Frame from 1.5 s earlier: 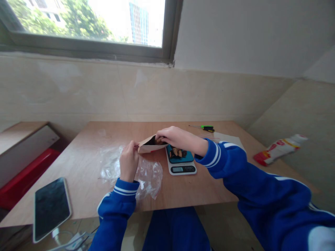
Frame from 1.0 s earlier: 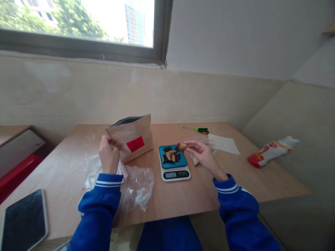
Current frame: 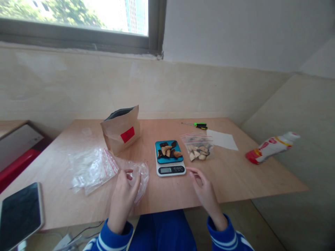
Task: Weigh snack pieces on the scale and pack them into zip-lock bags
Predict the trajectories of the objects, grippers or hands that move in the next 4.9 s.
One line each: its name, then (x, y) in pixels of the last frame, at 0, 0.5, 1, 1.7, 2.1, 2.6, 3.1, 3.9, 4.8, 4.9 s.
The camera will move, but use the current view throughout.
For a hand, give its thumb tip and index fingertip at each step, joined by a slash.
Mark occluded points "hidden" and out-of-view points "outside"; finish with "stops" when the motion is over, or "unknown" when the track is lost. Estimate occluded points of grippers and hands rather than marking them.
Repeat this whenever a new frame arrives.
clear zip-lock bag: (136, 178) (135, 178) (140, 179) (151, 173) (147, 164) (145, 168) (131, 184) (125, 199) (113, 195) (112, 196)
dark snack piece: hidden hidden hidden hidden hidden (176, 145) (188, 155) (220, 181) (173, 137) (174, 138)
left hand: (139, 174)/(133, 172) (142, 183)/(142, 184) (145, 186)/(144, 180) (136, 158)/(137, 164) (131, 150)/(136, 149) (127, 154)/(132, 152) (99, 178)/(109, 177) (92, 189)/(99, 195) (80, 186)/(90, 191) (80, 187)/(90, 191)
right hand: (191, 173)/(186, 170) (154, 192)/(148, 192) (155, 174)/(154, 181) (171, 166)/(170, 144) (167, 159)/(163, 146) (175, 144)/(173, 144) unknown

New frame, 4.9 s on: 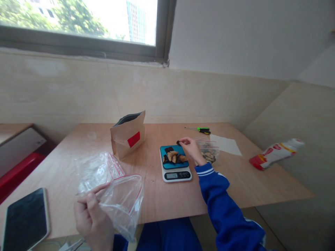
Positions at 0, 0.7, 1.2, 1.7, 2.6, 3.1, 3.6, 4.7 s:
clear zip-lock bag: (124, 203) (135, 205) (139, 208) (140, 209) (160, 183) (161, 186) (153, 183) (157, 180)
bunch of tan and dark snack pieces: (172, 156) (172, 156) (172, 156) (172, 156) (184, 152) (162, 174) (155, 181) (160, 177)
left hand: (91, 194)/(100, 198) (108, 191)/(116, 193) (113, 193)/(120, 194) (114, 193)/(121, 194) (142, 168)/(147, 167) (146, 175)/(148, 177) (127, 174)/(135, 170) (134, 171)/(140, 167)
right hand: (178, 141)/(178, 141) (199, 199)/(192, 197) (202, 196)/(194, 196) (172, 166)/(173, 147) (188, 150)/(179, 146) (156, 178)/(152, 165) (191, 157)/(187, 148) (175, 154)/(170, 145)

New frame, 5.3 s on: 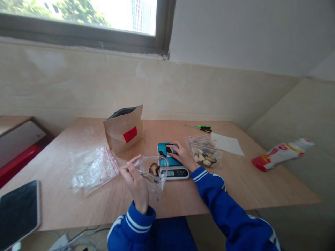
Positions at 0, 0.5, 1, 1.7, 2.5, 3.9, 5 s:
clear zip-lock bag: (152, 175) (152, 171) (150, 172) (148, 173) (146, 174) (159, 183) (167, 174)
bunch of tan and dark snack pieces: (153, 173) (153, 171) (151, 171) (149, 172) (147, 174) (161, 189) (170, 176)
right hand: (169, 153)/(166, 146) (167, 154)/(162, 149) (175, 153)/(173, 150) (163, 155)/(160, 151) (159, 157)/(157, 150) (173, 177)/(167, 163) (187, 164)/(179, 163)

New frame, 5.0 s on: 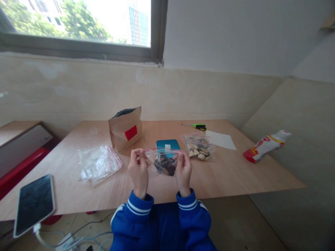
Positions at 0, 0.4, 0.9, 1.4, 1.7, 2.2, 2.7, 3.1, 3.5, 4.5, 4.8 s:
clear zip-lock bag: (163, 162) (164, 159) (162, 160) (161, 156) (163, 159) (161, 161) (161, 166) (159, 167) (158, 168) (153, 166) (155, 167)
bunch of tan and dark snack pieces: (165, 165) (165, 163) (163, 162) (160, 159) (162, 160) (160, 162) (162, 168) (159, 169) (159, 170) (154, 168) (157, 169)
left hand: (143, 150)/(144, 153) (146, 151)/(147, 152) (140, 147)/(141, 150) (139, 146)/(141, 149) (144, 151)/(144, 152) (150, 152)/(150, 155) (151, 158)/(151, 159) (154, 160)/(155, 160) (155, 159)/(154, 159) (148, 160)/(148, 160) (149, 160)/(148, 160)
right hand: (180, 154)/(174, 155) (184, 150)/(178, 151) (186, 150)/(179, 152) (178, 150)/(175, 151) (177, 151)/(175, 153) (169, 156)/(169, 155) (169, 156)/(167, 161) (160, 159)/(161, 161) (161, 157)/(159, 162) (154, 157)/(153, 160) (161, 157)/(155, 163)

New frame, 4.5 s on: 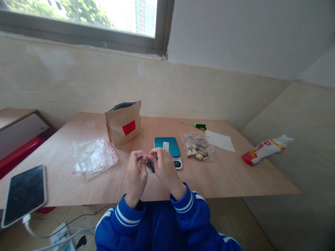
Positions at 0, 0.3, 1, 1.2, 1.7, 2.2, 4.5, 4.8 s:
brown paper pouch with red label: (124, 123) (124, 123) (124, 123) (124, 123) (124, 123) (124, 123) (128, 140) (129, 141)
clear zip-lock bag: (150, 164) (152, 164) (148, 165) (150, 168) (152, 171) (169, 167) (196, 163) (196, 163)
bunch of tan and dark snack pieces: (150, 165) (154, 167) (150, 168) (153, 170) (154, 174) (170, 169) (196, 164) (196, 164)
left hand: (145, 156)/(145, 157) (146, 157)/(145, 157) (137, 156)/(137, 158) (136, 156)/(137, 158) (132, 155)/(135, 161) (149, 154)/(154, 160) (128, 154)/(135, 154) (127, 153)/(128, 145)
right hand: (152, 155)/(150, 157) (158, 155)/(153, 160) (159, 157)/(156, 160) (167, 157)/(161, 163) (171, 159)/(169, 165) (181, 161)/(175, 163) unknown

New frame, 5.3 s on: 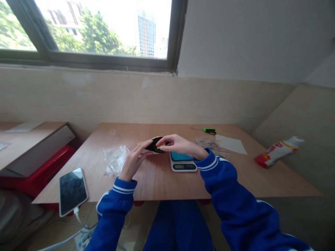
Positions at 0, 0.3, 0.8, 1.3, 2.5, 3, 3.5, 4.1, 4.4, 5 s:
brown paper pouch with red label: (154, 146) (157, 144) (159, 142) (160, 139) (161, 140) (159, 142) (154, 148) (151, 147) (155, 146) (153, 137)
handful of brown snack pieces: hidden (166, 138) (176, 132) (180, 142) (184, 149) stops
handful of brown snack pieces: hidden hidden hidden hidden hidden hidden hidden hidden (164, 143) (183, 135)
left hand: (150, 153)/(152, 141) (152, 150)/(155, 138) (150, 147)/(155, 137) (149, 142)/(152, 133) (150, 144)/(153, 135) (149, 146)/(154, 142) (154, 159)/(160, 157) (149, 156)/(154, 154) (148, 152)/(151, 148) (141, 135)/(142, 135)
right hand: (159, 149)/(155, 147) (163, 141)/(159, 140) (179, 128)/(173, 129) (179, 145)/(178, 143) (185, 145)/(182, 144) (173, 136)/(163, 139) (147, 150)/(142, 149) (155, 154)/(148, 155) (161, 149)/(159, 147) (183, 137)/(181, 134)

